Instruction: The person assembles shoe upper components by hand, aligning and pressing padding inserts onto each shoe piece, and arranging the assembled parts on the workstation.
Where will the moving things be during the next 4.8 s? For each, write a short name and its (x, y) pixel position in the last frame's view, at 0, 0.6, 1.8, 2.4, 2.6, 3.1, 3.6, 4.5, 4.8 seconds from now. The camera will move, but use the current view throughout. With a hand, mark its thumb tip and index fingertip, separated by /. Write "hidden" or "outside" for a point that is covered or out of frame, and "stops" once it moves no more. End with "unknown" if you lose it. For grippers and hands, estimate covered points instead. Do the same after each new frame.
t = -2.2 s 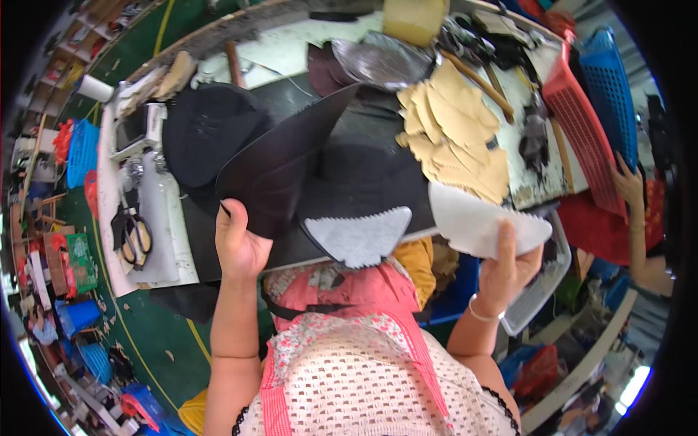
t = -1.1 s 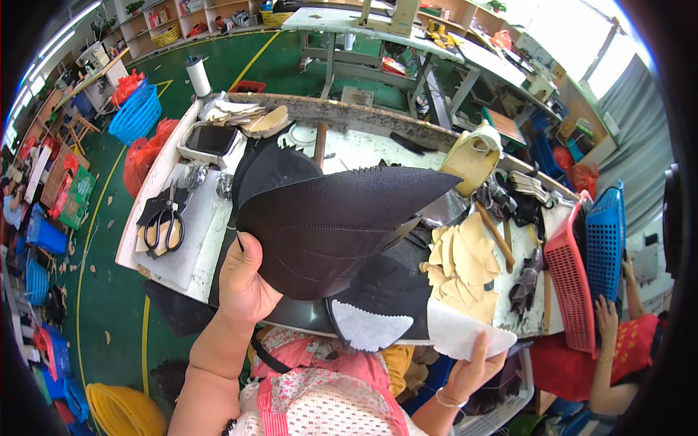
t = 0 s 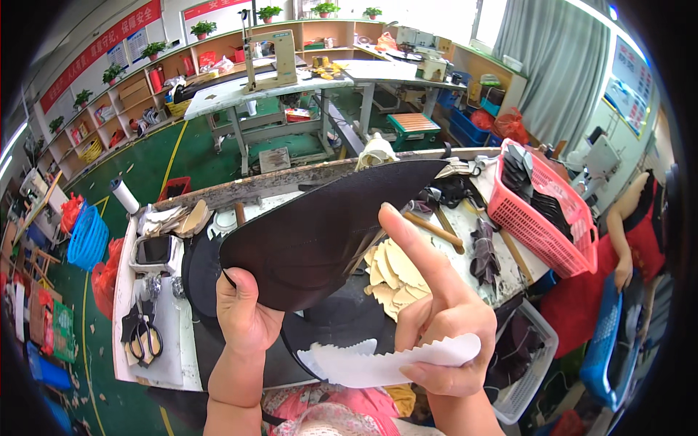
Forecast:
black shoe upper: (314, 238) (302, 245) (312, 255) (516, 179) (636, 185) stops
white serrated padding insert: (387, 365) (366, 349) (372, 352) (447, 367) (457, 360) (442, 335) (328, 354) (348, 361) (348, 361)
black shoe upper: (204, 267) (204, 267) (204, 267) (204, 267) (204, 267) (292, 298) (339, 320) stops
white serrated padding insert: hidden hidden hidden hidden hidden hidden hidden (406, 256) (392, 287)
left hand: (226, 277)/(255, 236) (217, 283)/(246, 248) (231, 290)/(257, 257) (420, 242)/(426, 216) (283, 294)/(264, 268) (307, 352)/(312, 338) (309, 353)/(307, 358) (306, 356)/(286, 342) (321, 325)/(336, 341)
right hand: (410, 367)/(427, 359) (393, 358)/(420, 346) (392, 356)/(402, 355) (475, 372)/(469, 321) (481, 350)/(479, 320) (469, 321)/(468, 297) (354, 351)/(359, 347) (396, 276)/(412, 256) (401, 294)/(399, 292)

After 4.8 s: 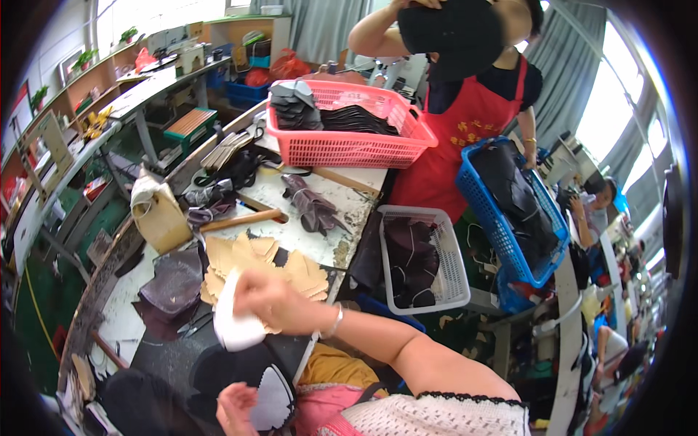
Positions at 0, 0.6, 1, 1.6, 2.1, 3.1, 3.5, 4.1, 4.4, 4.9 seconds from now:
black shoe upper: (453, 35) (453, 35) (453, 35) (453, 35) (453, 35) (245, 272) (235, 374) (244, 367) stops
white serrated padding insert: (232, 316) (196, 397) (203, 380) (239, 358) (301, 391) (359, 278) (367, 250) (296, 385) (295, 391) (305, 369)
left hand: (217, 392)/(243, 391) (204, 395)/(214, 403) (225, 385)/(202, 378) (280, 405)/(268, 401) (225, 405)/(235, 404) (217, 293)/(189, 289) (264, 416)/(259, 405) (250, 411)/(250, 419) (256, 407)/(252, 421) (257, 419)/(238, 410)
right hand: (247, 315)/(241, 316) (264, 397)/(267, 403) (274, 399)/(275, 403) (278, 411)/(292, 403) (313, 325)/(322, 328) (340, 303)/(341, 289) (353, 269)/(351, 255) (276, 386)/(277, 380) (277, 387)/(288, 377) (270, 272)/(273, 247)

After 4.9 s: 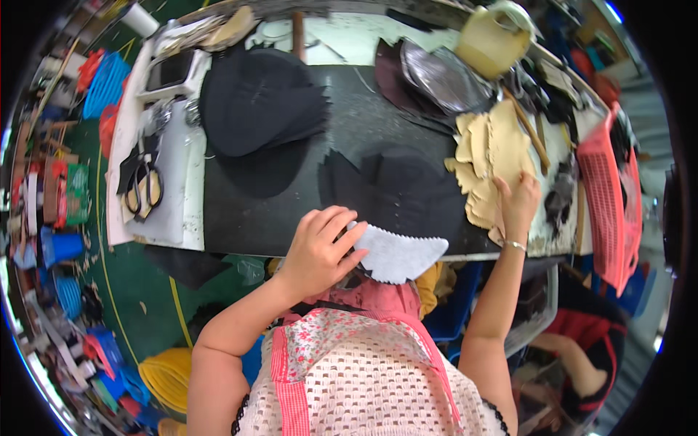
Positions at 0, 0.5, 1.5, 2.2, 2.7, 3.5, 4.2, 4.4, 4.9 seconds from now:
black shoe upper: (253, 100) (250, 97) (289, 92) (312, 89) (320, 86) (385, 196) (393, 194) stops
white serrated padding insert: (509, 153) (517, 150) (503, 141) (502, 139) (502, 139) (530, 201) (503, 186) (476, 175) (471, 239)
left hand: (354, 244)/(358, 220) (244, 139)/(247, 134) (226, 117)/(250, 91) (236, 115)/(264, 88) (245, 110)/(273, 84) (405, 285)/(406, 232) (386, 282)/(397, 252) (377, 290)/(388, 254) (429, 292)/(428, 279)
right hand: (499, 180)/(522, 173) (516, 170)/(522, 164) (497, 175)/(512, 164) (494, 173)/(513, 164) (495, 171)/(515, 162) (525, 214)/(533, 208) (482, 236)/(473, 243) (481, 232)/(476, 232) (415, 303)/(430, 292)

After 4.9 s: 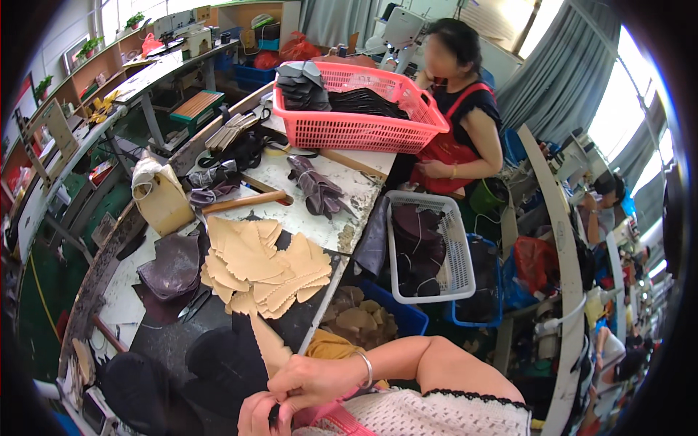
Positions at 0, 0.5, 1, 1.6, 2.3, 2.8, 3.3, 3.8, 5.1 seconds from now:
white serrated padding insert: (269, 347) (259, 365) (271, 410) (313, 405) (269, 392) (264, 391) (285, 363) stops
black shoe upper: (136, 390) (136, 390) (136, 390) (136, 390) (136, 390) (136, 390) (145, 391) (247, 367) (233, 363)
white serrated padding insert: hidden hidden hidden hidden hidden (253, 247) (255, 239) (262, 328) (235, 369)
left hand: (285, 402)/(274, 399) (292, 417)/(270, 410) (222, 414)/(233, 414) (298, 430)/(292, 411) (242, 406)/(242, 408) (242, 405)/(234, 415) (172, 425)/(157, 415) (285, 398)/(267, 383) (266, 417)/(260, 414)
right hand: (283, 417)/(289, 399) (286, 435)/(293, 411) (314, 375)/(333, 352) (314, 413)/(302, 393) (267, 376)/(270, 366) (259, 270)/(268, 250) (258, 254)/(259, 251) (253, 317)/(235, 307) (283, 411)/(288, 409)

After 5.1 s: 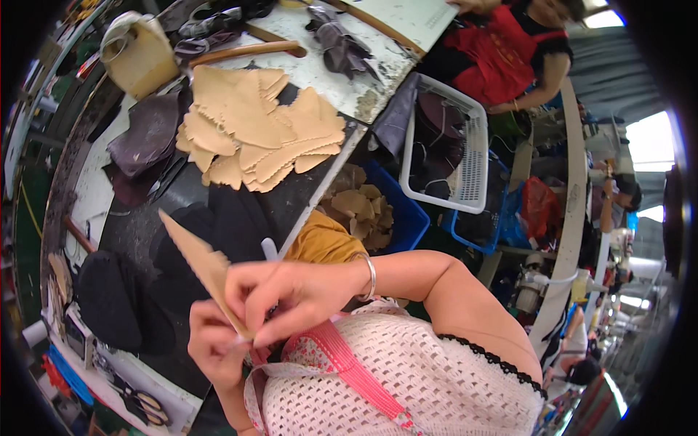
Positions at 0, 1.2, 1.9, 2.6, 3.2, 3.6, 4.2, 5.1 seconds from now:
white serrated padding insert: (205, 267) (263, 273) (274, 274) (277, 260) stops
black shoe upper: (109, 300) (109, 300) (109, 300) (106, 304) (207, 253) stops
white serrated padding insert: hidden hidden (258, 110) (291, 82) (204, 264) (178, 277) (232, 247) (246, 321)
left hand: (242, 335)/(235, 329) (219, 313)/(220, 316) (224, 306)/(215, 320) (142, 335)/(134, 326) (203, 298)/(202, 278) (184, 295)/(180, 281) (265, 330)/(237, 318) (204, 353)/(217, 343)
right hand: (264, 333)/(271, 330) (248, 277)/(248, 267) (256, 136)/(276, 118) (279, 105)/(275, 97) (255, 334)/(187, 239) (246, 281)/(249, 283) (252, 341)/(267, 327) (336, 207)/(343, 191)

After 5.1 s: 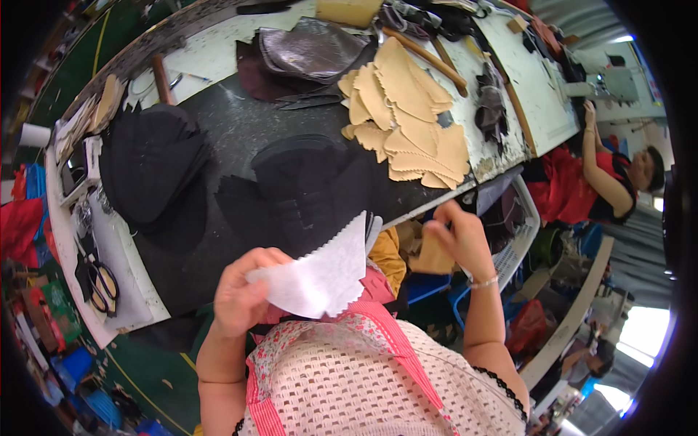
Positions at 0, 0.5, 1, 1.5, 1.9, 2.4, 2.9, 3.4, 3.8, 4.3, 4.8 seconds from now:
white serrated padding insert: (322, 275) (332, 244) (318, 252) (319, 243) (319, 243) (319, 243) (319, 243) (319, 243) hidden hidden hidden
black shoe upper: (150, 161) (150, 161) (150, 161) (150, 161) (155, 155) (306, 204) stops
white serrated padding insert: hidden hidden hidden (415, 101) (419, 92) (336, 221) (344, 135) (372, 194) (334, 251) (321, 284) (327, 257)
tan backing paper: hidden hidden hidden hidden hidden hidden hidden hidden (377, 260) (428, 252) hidden
left hand: (267, 284)/(284, 280) (281, 254)/(275, 243) (285, 253)/(272, 260) (195, 213)/(171, 212) (143, 207)/(134, 198) (281, 246)/(291, 217) (297, 240)/(281, 203) (364, 295)/(344, 267) (297, 280)/(303, 282) (266, 283)/(279, 290) (285, 259)/(280, 250)
right hand: (430, 227)/(442, 218) (349, 244)/(348, 236) (344, 244)/(368, 226) (405, 112)/(427, 104) (423, 94)/(418, 95) (359, 177)/(358, 162) (378, 207)/(369, 208) (358, 290)/(370, 287) (407, 248)/(405, 256) (419, 230)/(432, 219) (355, 249)/(356, 241)

